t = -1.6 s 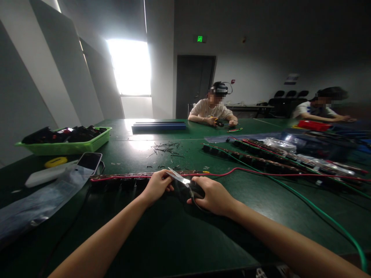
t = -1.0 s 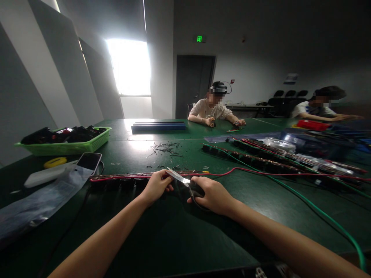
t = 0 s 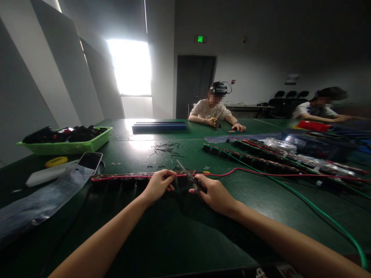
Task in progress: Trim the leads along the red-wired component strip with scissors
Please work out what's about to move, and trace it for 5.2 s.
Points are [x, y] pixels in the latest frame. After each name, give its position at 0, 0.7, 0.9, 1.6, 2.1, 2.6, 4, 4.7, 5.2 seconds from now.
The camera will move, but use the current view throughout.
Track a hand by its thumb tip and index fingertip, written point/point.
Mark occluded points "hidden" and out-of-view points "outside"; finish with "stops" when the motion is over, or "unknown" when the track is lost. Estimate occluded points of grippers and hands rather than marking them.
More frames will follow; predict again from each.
right hand: [192, 191]/[192, 181] [192, 191]/[194, 180] [191, 195]/[192, 180] stops

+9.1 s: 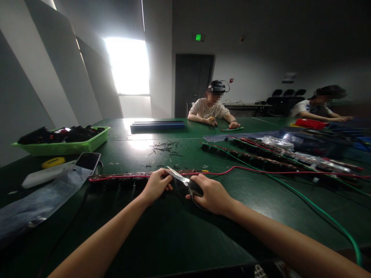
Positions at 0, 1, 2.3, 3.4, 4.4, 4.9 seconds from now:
black-handled metal scissors: [187, 182] [187, 182] [188, 180] [187, 182] [191, 178] [192, 177]
right hand: [188, 196]/[191, 183] [189, 195]/[190, 183] [188, 194]/[192, 183] [187, 197]/[191, 183] [190, 189]/[194, 181] [190, 187]/[195, 177]

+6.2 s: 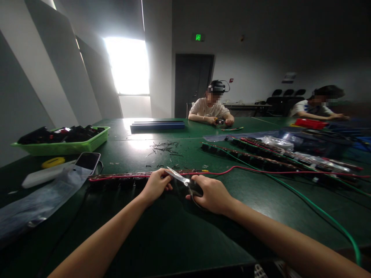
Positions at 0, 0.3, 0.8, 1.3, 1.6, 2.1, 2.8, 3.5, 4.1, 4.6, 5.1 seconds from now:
black-handled metal scissors: [187, 182] [187, 183] [188, 183] [192, 176] [192, 176] [189, 180] stops
right hand: [188, 197]/[192, 183] [188, 196]/[191, 184] [189, 195]/[192, 186] [191, 184]/[194, 177] [191, 185]/[193, 177] [189, 194]/[192, 181] [190, 197]/[193, 185] [192, 194]/[191, 183] [189, 196]/[191, 185] stops

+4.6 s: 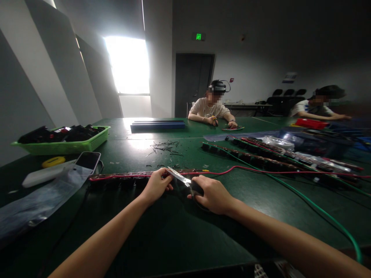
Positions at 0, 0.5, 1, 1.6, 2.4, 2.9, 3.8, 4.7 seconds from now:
right hand: [190, 195]/[192, 185] [190, 194]/[192, 182] [189, 194]/[191, 183] [189, 194]/[192, 182] [190, 187]/[192, 180] [188, 195]/[194, 181] [187, 200]/[195, 185] [187, 201]/[194, 184]

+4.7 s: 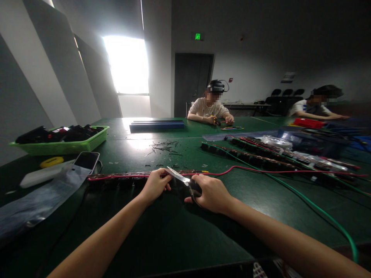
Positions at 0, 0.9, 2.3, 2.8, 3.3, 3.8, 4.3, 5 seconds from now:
right hand: [186, 200]/[193, 184] [186, 197]/[192, 184] [196, 192]/[188, 182] [193, 194]/[192, 183] stops

